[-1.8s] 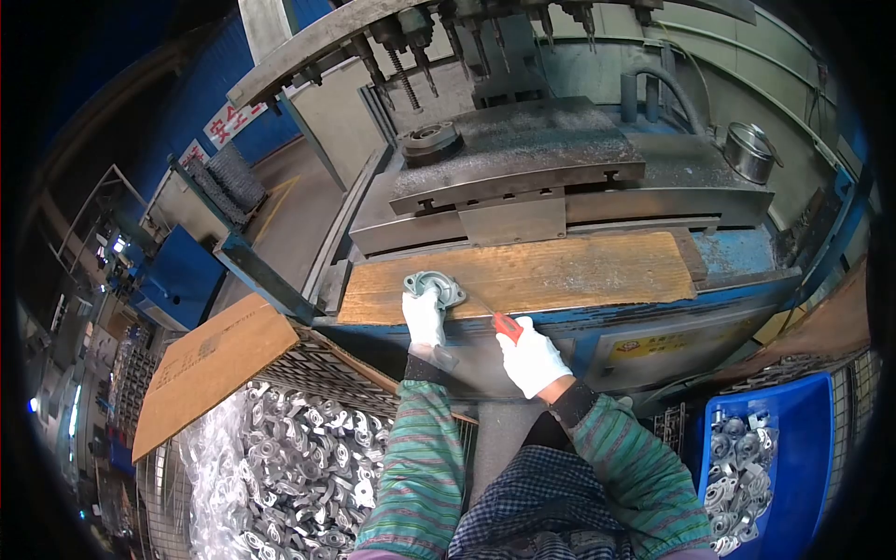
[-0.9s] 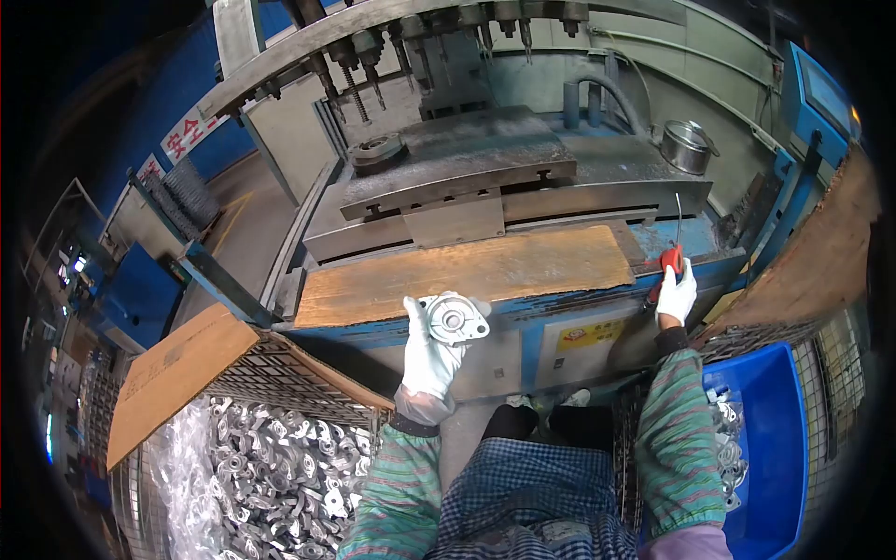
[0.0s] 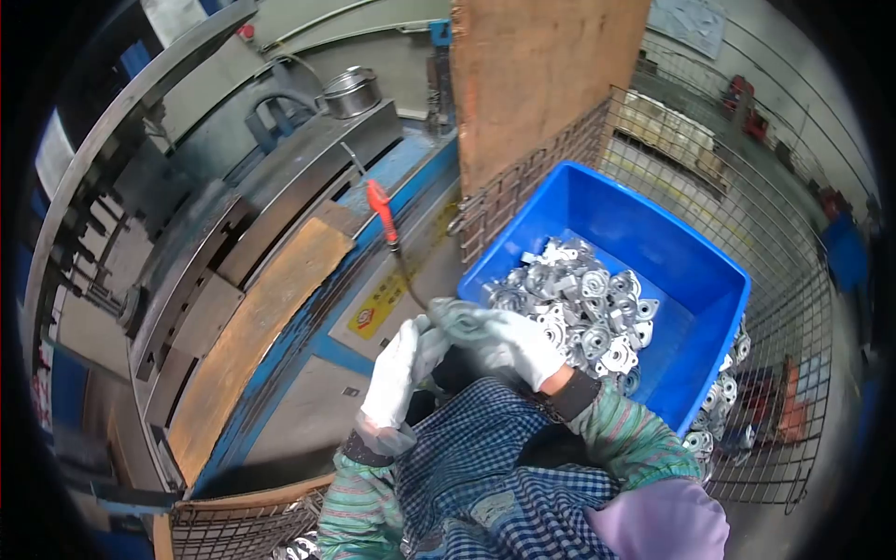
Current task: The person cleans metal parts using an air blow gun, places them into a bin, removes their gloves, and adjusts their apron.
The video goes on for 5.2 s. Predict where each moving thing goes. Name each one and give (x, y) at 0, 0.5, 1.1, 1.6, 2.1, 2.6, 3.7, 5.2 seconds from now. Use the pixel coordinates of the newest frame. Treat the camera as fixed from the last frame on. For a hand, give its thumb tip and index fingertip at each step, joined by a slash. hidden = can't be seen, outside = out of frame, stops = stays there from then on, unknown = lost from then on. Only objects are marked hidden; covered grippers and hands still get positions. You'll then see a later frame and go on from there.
metal flange housing: (126, 308) (126, 308) (126, 308) (126, 308) (128, 301) (127, 312) (264, 287) (264, 287)
left hand: (401, 324)/(431, 326) (378, 385)/(390, 372) (310, 408)/(326, 408) (191, 398)/(192, 392) (121, 311)/(120, 309) (122, 311)/(120, 315) (282, 248)/(285, 251) (317, 314)/(326, 327)
right hand: (493, 325)/(479, 317) (512, 325)/(500, 315) (332, 429)/(324, 416) (380, 246)/(383, 222) (398, 209)/(412, 186) (394, 212)/(408, 189) (279, 270)/(279, 267) (301, 340)/(305, 330)

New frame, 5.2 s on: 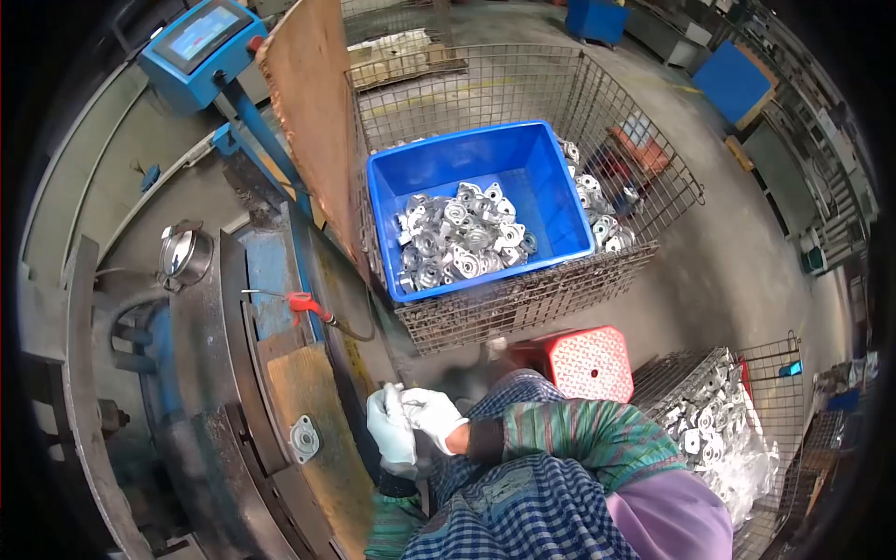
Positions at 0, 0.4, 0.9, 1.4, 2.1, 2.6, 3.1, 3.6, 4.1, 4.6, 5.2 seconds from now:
white work gloves: hidden hidden hidden hidden (548, 209) (519, 185) (554, 184) (569, 220) (569, 233) (573, 219) (570, 220)
left hand: (387, 387)/(396, 389) (382, 373)/(391, 380) (427, 313)/(438, 320) (485, 226)/(487, 231) (493, 166)/(501, 180) (521, 179)/(525, 174) (495, 160)/(506, 165) (463, 127)/(510, 135) (494, 134)/(527, 146) (561, 217)/(558, 208) (559, 211)/(562, 208)
right hand: (401, 408)/(395, 402) (407, 396)/(396, 389) (444, 347)/(438, 337) (550, 244)/(518, 244) (577, 210)/(556, 207) (525, 171)/(525, 185) (575, 160)/(570, 175) (575, 189)/(575, 204) (579, 199)/(571, 208) (594, 202)/(585, 204) (598, 205)/(572, 209)

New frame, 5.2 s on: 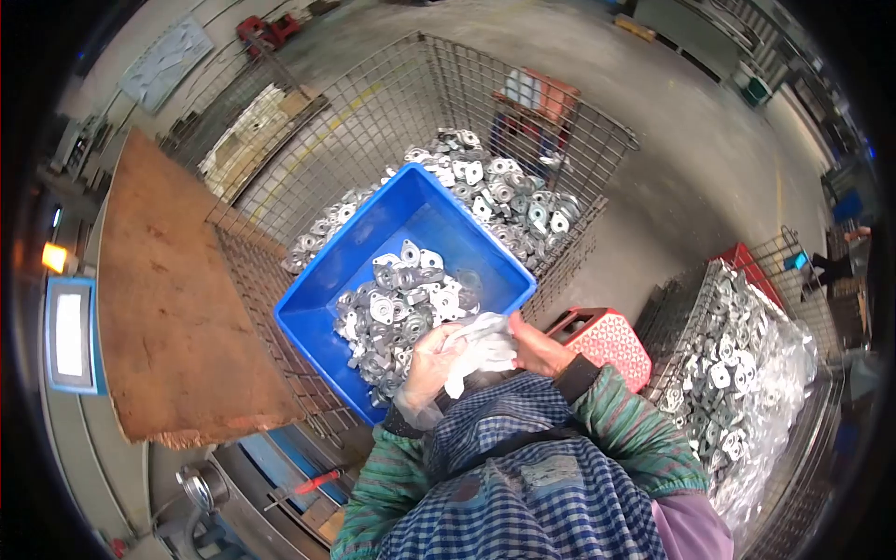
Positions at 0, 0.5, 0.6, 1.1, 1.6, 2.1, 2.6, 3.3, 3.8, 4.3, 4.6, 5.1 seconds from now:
red plastic stool: (605, 349) (605, 349) (605, 349) (620, 355) (602, 363) (613, 350) (658, 260) (660, 210) stops
white work gloves: (480, 347) (522, 366) (527, 364) (502, 354) (514, 400) (562, 400) (587, 293) (660, 240) (613, 124) (597, 138) (590, 141) (591, 144)
left hand: (463, 342)/(467, 331) (522, 377)/(524, 366) (525, 371)/(525, 362) (496, 361)/(496, 352) (515, 404)/(510, 398) (563, 403)/(562, 397) (586, 298)/(584, 294) (605, 237)/(596, 220) (606, 227)/(596, 216) (593, 224)/(580, 215) (585, 205)/(571, 197) (548, 145)/(550, 143)
right hand: (505, 314)/(478, 325) (541, 358)/(533, 355) (547, 355)/(543, 354) (575, 364)/(571, 364) (595, 405)/(587, 408) (611, 392)/(602, 391) (660, 298)/(654, 299) (662, 240)/(662, 235) (618, 136)/(616, 131) (600, 139)/(595, 140) (597, 140)/(592, 136) (590, 127)/(579, 122)

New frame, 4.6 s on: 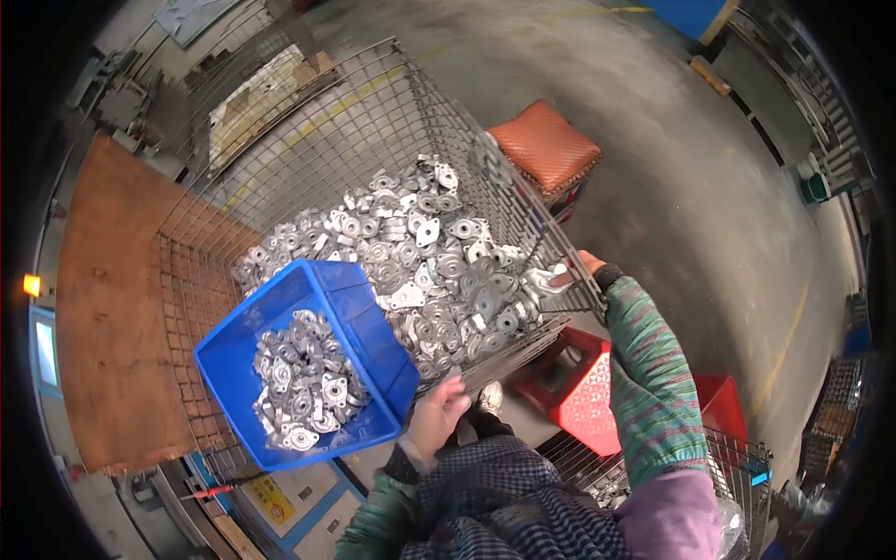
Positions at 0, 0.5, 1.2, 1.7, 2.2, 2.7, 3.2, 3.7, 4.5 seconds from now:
left hand: (464, 401)/(458, 377) (374, 377)/(395, 359) (279, 424)/(288, 406) (227, 442)/(258, 411) (226, 449)/(252, 422) (224, 464)/(255, 427) (253, 446)/(250, 439) (247, 445)/(251, 438) (256, 458)/(258, 455)
right hand: (554, 285)/(561, 264) (464, 361)/(458, 334) (289, 414)/(292, 407) (269, 405)/(278, 401) (272, 418)/(278, 412) (267, 411)/(277, 410) (250, 456)/(245, 441) (250, 461)/(246, 446) (277, 470)/(253, 467)

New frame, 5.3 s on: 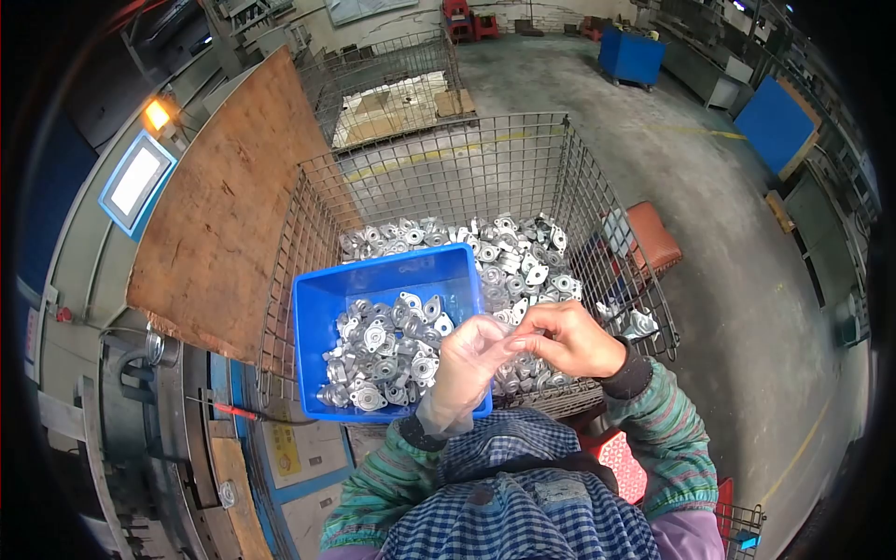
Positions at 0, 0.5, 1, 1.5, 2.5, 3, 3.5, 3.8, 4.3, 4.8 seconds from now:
clear plastic glove: hidden hidden hidden (546, 299) (561, 302) (575, 318) (589, 327) (590, 327) (621, 353) (647, 391)
left hand: (510, 341)/(505, 341) (517, 341)/(522, 331) (506, 325)/(510, 317) (497, 354)/(519, 322) (435, 354)/(447, 375) (378, 333)/(462, 303) (402, 443)/(394, 427) (383, 440)/(378, 423) (447, 372)/(443, 367) (631, 395)/(637, 379)
right hand: (518, 347)/(519, 338) (529, 332)/(532, 329) (513, 327)/(511, 313) (584, 257)/(578, 261) (617, 276)/(613, 281) (628, 297)/(626, 305) (641, 316)/(638, 321) (643, 327)/(639, 327) (659, 365)/(653, 366) (679, 397)/(674, 395)

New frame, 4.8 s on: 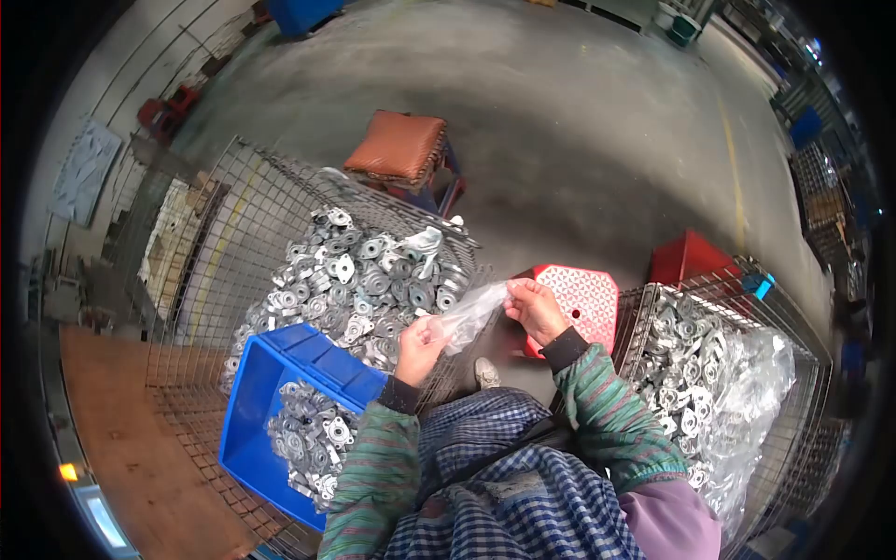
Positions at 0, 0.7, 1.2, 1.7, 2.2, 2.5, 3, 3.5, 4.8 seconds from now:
white work gloves: (426, 244) (426, 244) (426, 244) (426, 244) (426, 244) (426, 244) (435, 234) (378, 273) (385, 304)
clear plastic glove: (468, 316) (553, 316) (559, 319) (493, 251) (468, 298) (457, 285) (484, 257) (444, 255) (420, 336)
left hand: (453, 337)/(448, 314) (486, 320)/(485, 307) (478, 320)/(476, 312) (416, 247)/(416, 226) (420, 273)/(421, 265) (432, 248)/(423, 240) (421, 248)/(421, 248) (360, 265)/(361, 268) (376, 315)/(369, 305)
right hand: (510, 286)/(506, 287) (555, 304)/(555, 297) (566, 309)/(563, 305) (496, 241)/(495, 233) (469, 275)/(462, 271) (455, 269)/(450, 263) (472, 218)/(468, 220) (447, 225)/(449, 224) (398, 307)/(388, 297)

